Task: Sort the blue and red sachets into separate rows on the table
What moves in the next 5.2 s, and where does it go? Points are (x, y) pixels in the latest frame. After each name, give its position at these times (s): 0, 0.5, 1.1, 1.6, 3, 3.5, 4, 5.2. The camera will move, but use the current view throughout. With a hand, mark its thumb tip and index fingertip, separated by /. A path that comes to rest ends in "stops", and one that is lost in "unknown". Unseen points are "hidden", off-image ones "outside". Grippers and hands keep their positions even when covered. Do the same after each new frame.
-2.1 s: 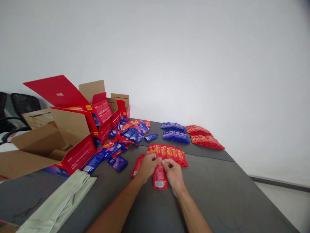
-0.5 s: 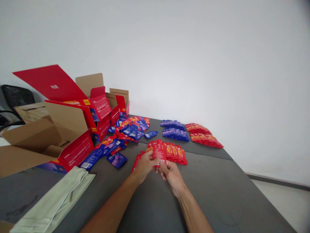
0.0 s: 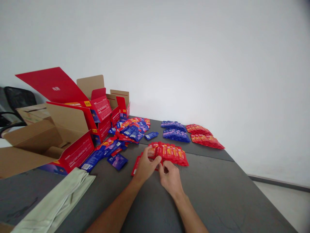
red sachet: (158, 156) (158, 168) (160, 177) (152, 167) (165, 152) hidden hidden hidden
red sachet: (136, 166) (136, 166) (136, 166) (136, 166) (136, 166) (144, 158) (150, 164) (148, 165)
left hand: (160, 158)/(155, 149) (159, 162)/(159, 161) (160, 159)/(157, 165) (151, 150)/(151, 154) (162, 157)/(162, 153) (147, 166)/(143, 160) (148, 160)/(149, 160) (148, 149)/(147, 155)
right hand: (160, 164)/(161, 171) (166, 159)/(165, 160) (164, 160)/(162, 167) (157, 169)/(157, 174) (169, 159)/(167, 154) (164, 161)/(161, 156) (160, 160)/(157, 158) (150, 173)/(152, 177)

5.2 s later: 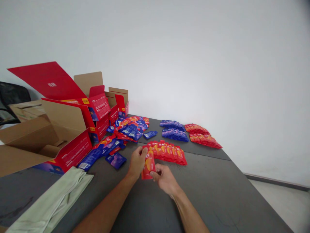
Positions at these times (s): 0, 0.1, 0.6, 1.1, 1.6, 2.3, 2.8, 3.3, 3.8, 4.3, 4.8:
red sachet: (148, 164) (151, 164) (179, 151) (181, 150) hidden hidden hidden hidden hidden hidden hidden
row of red sachets: (166, 152) (166, 152) (166, 152) (166, 152) (168, 150) (167, 151) (171, 152) (176, 152) (186, 152) (198, 153) (210, 154)
left hand: (147, 148)/(147, 153) (148, 148)/(148, 153) (166, 159)/(169, 154) (169, 155)/(170, 157) (167, 160)/(163, 144) (165, 160)/(165, 148) (169, 160)/(169, 149) (174, 160)/(174, 149) (185, 161)/(185, 150) unknown
right hand: (150, 172)/(151, 176) (152, 170)/(153, 173) (174, 155)/(174, 152) (175, 155)/(174, 150) (173, 158)/(177, 150) (169, 162)/(172, 149) (174, 160)/(176, 149) (179, 161)/(181, 150) (191, 159)/(190, 151) (203, 163)/(203, 152) (217, 164)/(217, 154)

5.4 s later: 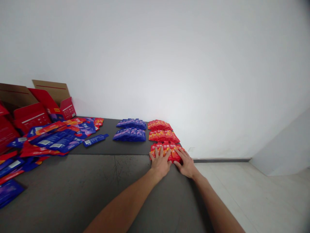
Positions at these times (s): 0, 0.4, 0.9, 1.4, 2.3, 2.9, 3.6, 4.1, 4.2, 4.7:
blue sachet: (9, 193) (9, 193) (9, 193) (9, 193) (9, 193) (9, 193) (46, 179) (84, 165) (91, 163) (93, 170)
right hand: (175, 161)/(176, 149) (175, 159)/(175, 148) (175, 158)/(175, 147) (172, 158)/(173, 146) (109, 173)/(114, 157) (51, 199)/(63, 175) (78, 191)/(79, 174) (88, 186)/(89, 171) (87, 186)/(88, 172) (76, 190)/(77, 182)

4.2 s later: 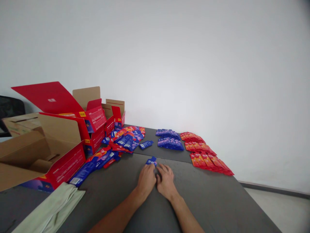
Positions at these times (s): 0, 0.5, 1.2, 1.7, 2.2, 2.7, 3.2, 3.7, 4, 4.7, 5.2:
blue sachet: (151, 162) (152, 168) (155, 167) (152, 178) (151, 178) (158, 171) (164, 162) stops
blue sachet: (146, 144) (146, 144) (146, 144) (146, 144) (146, 144) (146, 144) (146, 144) (146, 144) (146, 144) (147, 145) (140, 154)
left hand: (151, 171)/(155, 168) (149, 174)/(150, 169) (156, 176)/(156, 170) (156, 172)/(156, 175) (151, 164)/(150, 170) (154, 176)/(154, 170) (162, 168)/(166, 165) (161, 170)/(164, 164) (154, 162)/(154, 157) (148, 154)/(147, 147) (145, 162)/(143, 159)
right hand: (160, 177)/(157, 167) (156, 178)/(153, 173) (156, 176)/(158, 182) (157, 172)/(156, 179) (154, 178)/(155, 183) (161, 175)/(163, 166) (168, 172)/(165, 166) (167, 173)/(165, 164) (165, 173)/(164, 163) (153, 162)/(152, 153) (152, 174)/(150, 165)

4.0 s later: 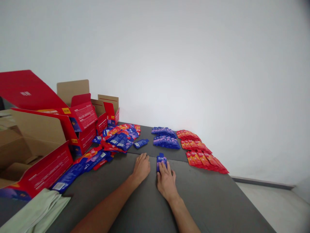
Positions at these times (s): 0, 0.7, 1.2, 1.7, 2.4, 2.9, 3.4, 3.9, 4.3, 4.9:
blue sachet: (162, 162) (161, 164) (161, 164) (161, 164) (161, 164) (161, 164) (161, 163) (164, 163) (164, 162) (172, 166)
blue sachet: (141, 144) (141, 144) (134, 154) (135, 160) (146, 161) (145, 163) (148, 160) (157, 161) (155, 160) (162, 161)
left hand: (149, 162)/(149, 156) (143, 153)/(142, 146) (139, 162)/(138, 159) (137, 167)/(137, 165) (143, 173)/(141, 171) (143, 177)/(142, 174) (147, 169)/(144, 162) (154, 168)/(156, 163) (155, 170)/(159, 163) (165, 173)/(169, 167)
right hand: (161, 173)/(159, 163) (148, 163)/(147, 153) (147, 175)/(144, 166) (148, 176)/(145, 169) (145, 172)/(146, 177) (145, 174)/(145, 180) (165, 170)/(162, 164) (165, 172)/(164, 165) (160, 173)/(160, 163) (170, 174)/(166, 167)

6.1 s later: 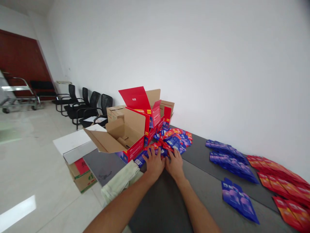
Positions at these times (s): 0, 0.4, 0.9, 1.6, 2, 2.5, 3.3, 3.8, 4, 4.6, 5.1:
bunch of blue and red sachets: (153, 151) (162, 148) (166, 150) (168, 161) (169, 168) (171, 173) stops
blue sachet: hidden hidden hidden hidden hidden (192, 185) (199, 176) (213, 188) (216, 188) (216, 188) (218, 190)
left hand: (164, 158)/(159, 148) (168, 156)/(160, 142) (170, 158)/(165, 144) (169, 170)/(168, 158) (173, 181)/(172, 166) (191, 201)/(186, 176) (198, 180)/(197, 179) (213, 180)/(212, 183) (215, 184)/(214, 186) (214, 187)/(211, 181) (211, 182)/(214, 185)
right hand: (168, 158)/(169, 151) (167, 140)/(172, 134) (169, 145)/(172, 141) (173, 161)/(176, 157) (175, 178)/(177, 170) (199, 191)/(193, 180) (213, 201)/(205, 189) (217, 198)/(216, 205) (219, 198)/(217, 204) (226, 200)/(221, 188) (227, 199)/(220, 189)

